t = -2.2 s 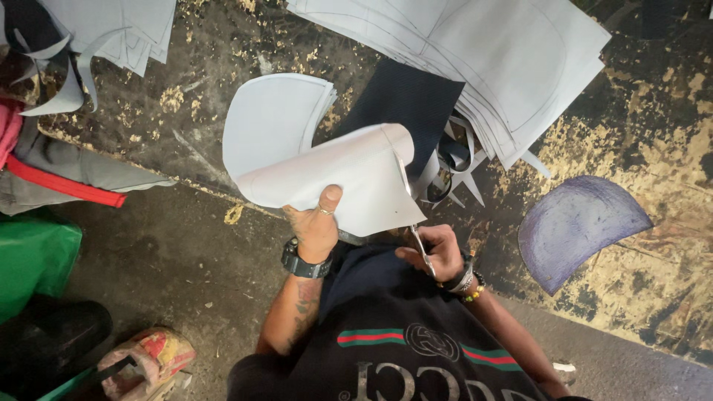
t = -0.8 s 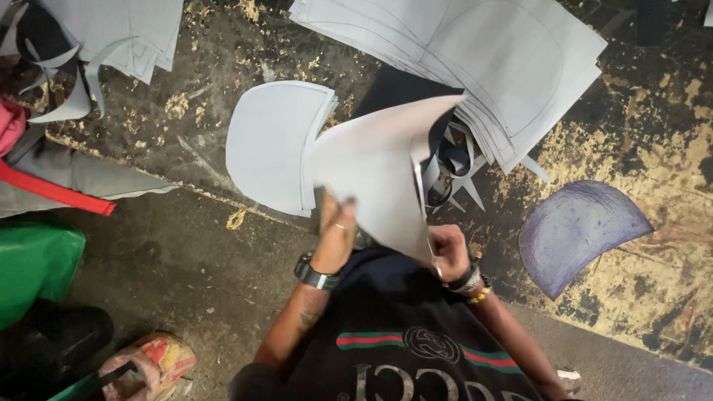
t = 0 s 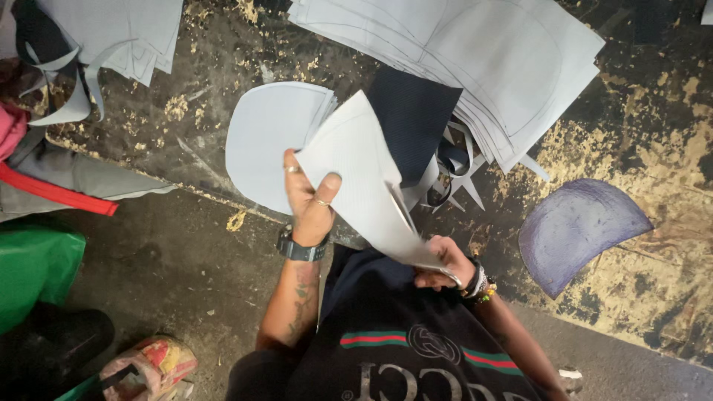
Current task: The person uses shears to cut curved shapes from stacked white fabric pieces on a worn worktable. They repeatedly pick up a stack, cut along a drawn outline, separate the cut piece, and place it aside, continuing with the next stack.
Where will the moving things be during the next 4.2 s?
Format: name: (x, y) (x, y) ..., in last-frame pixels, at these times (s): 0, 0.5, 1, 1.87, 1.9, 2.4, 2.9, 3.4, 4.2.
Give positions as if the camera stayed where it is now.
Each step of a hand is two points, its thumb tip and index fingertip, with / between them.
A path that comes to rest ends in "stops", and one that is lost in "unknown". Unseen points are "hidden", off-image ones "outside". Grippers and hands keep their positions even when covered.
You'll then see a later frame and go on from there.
large metal shears: (408, 221) (409, 217) (432, 262) (412, 208) (412, 208) (415, 198) (449, 159) (427, 152) (456, 136)
white fabric piece with dark backing: (356, 176) (371, 191) (361, 183) (374, 193) (374, 194) (387, 206) (390, 218) (384, 211) (393, 138)
left hand: (335, 178)/(312, 155) (330, 185)/(313, 168) (344, 186)/(323, 158) (376, 200)/(343, 162) (377, 201)/(345, 163) (386, 210)/(362, 172) (386, 238)/(395, 169) (392, 221)/(390, 146) (378, 169)/(376, 147)
right hand: (418, 281)/(419, 274) (408, 262)/(417, 263) (408, 261)/(409, 242) (403, 252)/(406, 240) (403, 251)/(407, 239) (404, 239)/(407, 235) (440, 219)/(422, 204) (407, 215)/(412, 207) (406, 191)/(413, 176)

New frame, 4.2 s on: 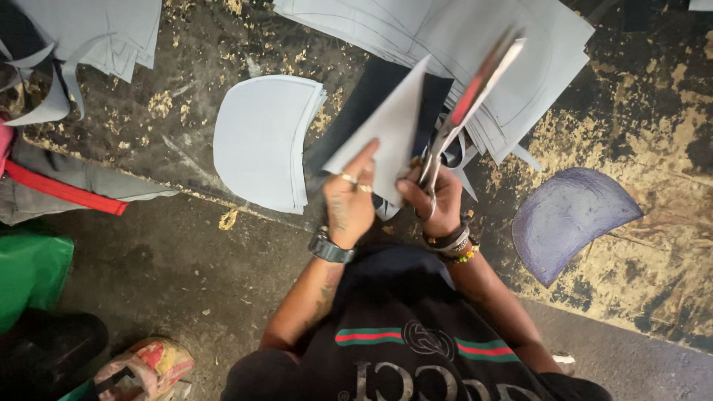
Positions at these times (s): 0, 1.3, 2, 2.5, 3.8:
large metal shears: (451, 128) (375, 183) (387, 179) (394, 175) (403, 185)
white fabric piece with dark backing: (387, 131) (329, 122) (329, 112) (348, 125) (330, 145)
left hand: (373, 163)/(370, 141) (353, 153)/(316, 124) (352, 168)/(311, 135) (355, 185)/(320, 146) (318, 194)/(300, 139)
right hand: (401, 185)/(408, 170) (365, 229)/(382, 232) (370, 221)/(383, 223) (376, 219)/(387, 221) (385, 225)/(397, 226)

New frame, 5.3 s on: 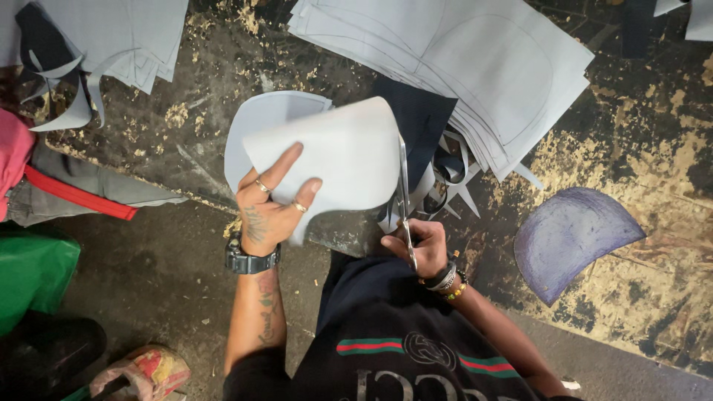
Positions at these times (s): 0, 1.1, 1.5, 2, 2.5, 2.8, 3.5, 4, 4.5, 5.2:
large metal shears: (404, 203) (404, 208) (402, 209) (398, 209) (397, 207) (398, 207) (394, 206) (395, 199) (458, 167) (455, 166)
white fabric piece with dark backing: (332, 156) (324, 141) (331, 149) (330, 153) (338, 169) (339, 182) (338, 199) (334, 208) (226, 129) (270, 148)
left hand: (317, 183)/(297, 144) (301, 173)/(284, 137) (299, 177)/(287, 131) (295, 182)/(305, 141) (313, 192)/(322, 152) (323, 196)/(331, 155) (320, 202)/(339, 168) (323, 205)/(341, 177) (209, 177)/(210, 176) (290, 190)/(289, 187)
right hand: (383, 239)/(402, 243) (386, 242)/(407, 248) (385, 245)/(405, 252) (383, 246)/(402, 250) (382, 246)/(399, 250) (382, 253)/(397, 246) (379, 247)/(394, 247) (379, 237)/(396, 242) (422, 208)/(427, 210) (421, 209)/(426, 209)

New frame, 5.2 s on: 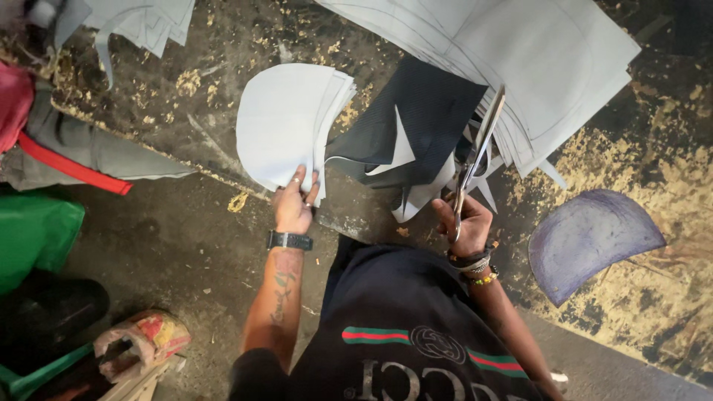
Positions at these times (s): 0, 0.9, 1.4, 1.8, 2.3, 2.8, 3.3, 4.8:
large metal shears: (477, 159) (515, 176) (516, 183) (497, 187) (501, 188) (454, 193) (436, 209) (428, 194)
white fabric piece with dark backing: (284, 125) (309, 127) stops
white fabric piece with dark backing: (414, 125) (434, 113) (400, 124) (402, 125) (415, 140) (451, 104) (426, 117) (420, 131)
left hand: (301, 169)/(300, 166) (379, 174)/(386, 153) (364, 164)/(339, 149) (362, 179)/(353, 180) (374, 183)/(382, 173) (420, 125)/(423, 107) (415, 142)/(394, 110) (415, 159)/(385, 114)
right hand: (436, 201)/(442, 201) (469, 210)/(473, 220) (472, 219)/(475, 229) (461, 219)/(466, 230) (464, 222)/(469, 234) (436, 239)/(443, 241) (427, 263)/(426, 253) (404, 234)/(422, 240)

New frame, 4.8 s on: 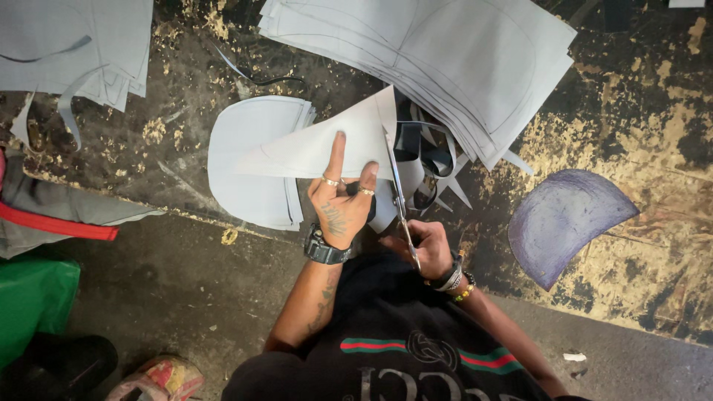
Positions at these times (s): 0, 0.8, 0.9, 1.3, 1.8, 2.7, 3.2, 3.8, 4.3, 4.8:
large metal shears: (400, 197) (407, 193) (407, 193) (403, 207) (395, 224) (407, 213) (403, 201) (411, 188) (415, 183) (428, 175)
white fabric piece with dark backing: (340, 143) (364, 160) (366, 160) (369, 129) (361, 197) (328, 132) (329, 136) (345, 146) (355, 151) (371, 161)
left hand: (374, 167)/(336, 130) (390, 193)/(358, 156) (392, 197)/(358, 158) (313, 180)/(294, 157) (324, 156)/(365, 160) (337, 178)/(297, 145) (342, 181)/(300, 151) (360, 193)/(323, 167) (370, 198)/(334, 173) (380, 211)/(351, 187)
right hand: (385, 241)/(403, 243) (388, 237)/(394, 237) (390, 238)/(396, 237) (405, 250)/(407, 244) (404, 276)/(423, 270) (403, 259)/(393, 233) (393, 249)/(387, 232) (393, 242)/(388, 227) (385, 237)/(388, 234) (396, 229)/(395, 218)

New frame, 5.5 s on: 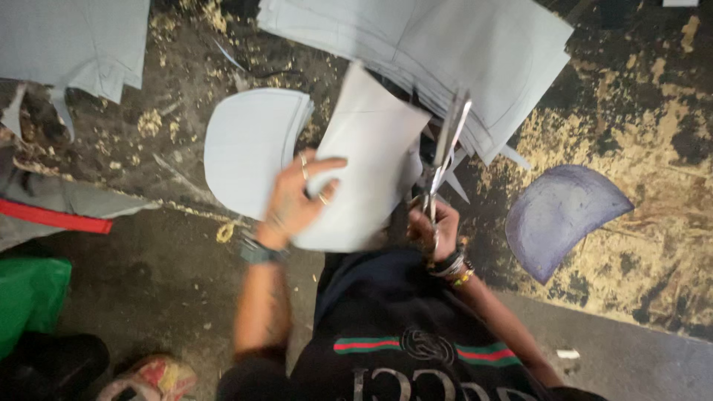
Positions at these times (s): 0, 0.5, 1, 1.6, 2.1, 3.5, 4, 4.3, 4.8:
large metal shears: (442, 162) (470, 166) (454, 164) (444, 173) (414, 190) (398, 192) (402, 187) (412, 183) (417, 180)
white fabric piece with dark backing: (359, 162) (298, 129) (291, 124) (292, 128) (303, 120) (358, 111) (369, 118) (372, 117) (381, 133)
left hand: (342, 181)/(348, 161) (349, 187)/(341, 174) (303, 169)/(301, 164) (322, 165)/(301, 167) (341, 131)/(330, 116) (381, 155)/(342, 128) (374, 156)/(347, 132) (381, 169)/(343, 136) (381, 180)/(351, 145)
right hand: (413, 212)/(411, 210) (440, 205)/(438, 213) (428, 207)/(431, 214) (423, 215)/(429, 222) (408, 238)/(425, 241) (381, 232)/(394, 228) (387, 228)/(398, 232) (391, 225)/(403, 228) (398, 224)/(406, 223)

